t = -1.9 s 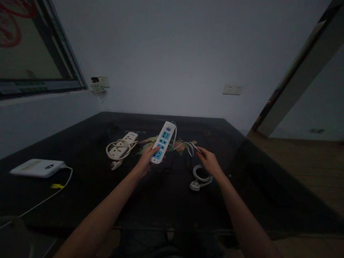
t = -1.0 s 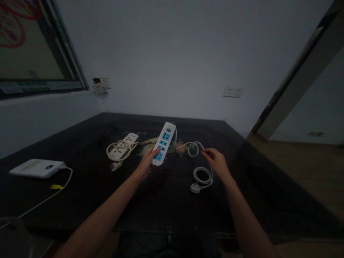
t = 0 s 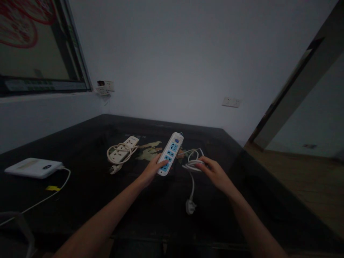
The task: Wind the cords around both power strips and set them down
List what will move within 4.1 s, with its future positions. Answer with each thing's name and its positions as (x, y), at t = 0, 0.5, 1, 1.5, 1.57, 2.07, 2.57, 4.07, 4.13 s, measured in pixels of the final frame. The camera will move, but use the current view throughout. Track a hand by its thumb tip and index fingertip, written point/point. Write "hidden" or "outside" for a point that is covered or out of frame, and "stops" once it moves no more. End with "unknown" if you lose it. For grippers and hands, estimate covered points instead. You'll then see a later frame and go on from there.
white power strip with blue sockets and cord: (170, 153) (170, 152) (169, 148) (166, 145) (166, 144) (166, 145) (160, 145) (173, 157) (173, 157)
left hand: (170, 160)/(169, 156) (166, 157)/(169, 153) (164, 155)/(167, 151) (164, 155)/(162, 143) (164, 154)/(161, 142) (163, 154)/(165, 149) (159, 150)/(159, 147) (164, 165)/(170, 159) (163, 163)/(171, 159)
right hand: (196, 164)/(194, 168) (178, 138)/(183, 148) (167, 144)/(167, 149) (170, 150)/(164, 143) (174, 151)/(167, 144) (174, 149)/(169, 138) (187, 145)/(188, 146) (183, 140)/(183, 142) (184, 140)/(184, 140)

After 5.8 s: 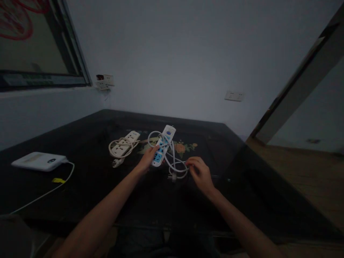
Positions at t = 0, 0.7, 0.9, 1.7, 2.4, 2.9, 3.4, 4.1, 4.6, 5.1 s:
white power strip with blue sockets and cord: (163, 145) (165, 145) (164, 146) (162, 143) (147, 138) (163, 141) (168, 144) (171, 146) (172, 146) (165, 142)
right hand: (188, 167)/(182, 167) (184, 171)/(185, 168) (183, 169)/(183, 167) (166, 168)/(164, 160) (206, 174)/(200, 174) (190, 153)/(190, 156) (179, 164)/(182, 164) (179, 158)/(185, 164) (182, 157)/(183, 153) (191, 153)/(188, 153)

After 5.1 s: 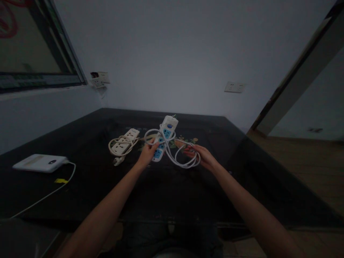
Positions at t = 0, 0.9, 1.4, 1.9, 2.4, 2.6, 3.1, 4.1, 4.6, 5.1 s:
white power strip with blue sockets and cord: (164, 138) (158, 134) (162, 139) (167, 141) (172, 145) (172, 150) (174, 149) (147, 142) stops
left hand: (160, 142)/(162, 140) (152, 137)/(157, 140) (157, 139)/(161, 143) unknown
right hand: (192, 148)/(189, 148) (223, 167)/(220, 167) (184, 163)/(175, 165) (183, 125)/(178, 128) (184, 127)/(185, 127) (182, 134)/(184, 127) (179, 142)/(181, 120) (167, 145)/(165, 147) (155, 141)/(158, 136) (157, 141)/(156, 138)

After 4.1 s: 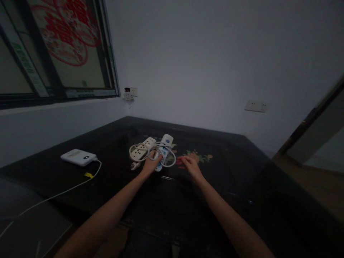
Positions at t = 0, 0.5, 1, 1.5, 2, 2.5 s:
left hand: (163, 154)/(162, 152) (166, 166)/(162, 152) (160, 164)/(162, 150) (168, 160)/(169, 154) (198, 177)/(198, 183) (201, 185)/(198, 191)
right hand: (181, 157)/(179, 160) (170, 152)/(173, 147) (172, 152)/(171, 149) (197, 170)/(194, 168) (196, 171)/(188, 175) (191, 176)/(186, 177)

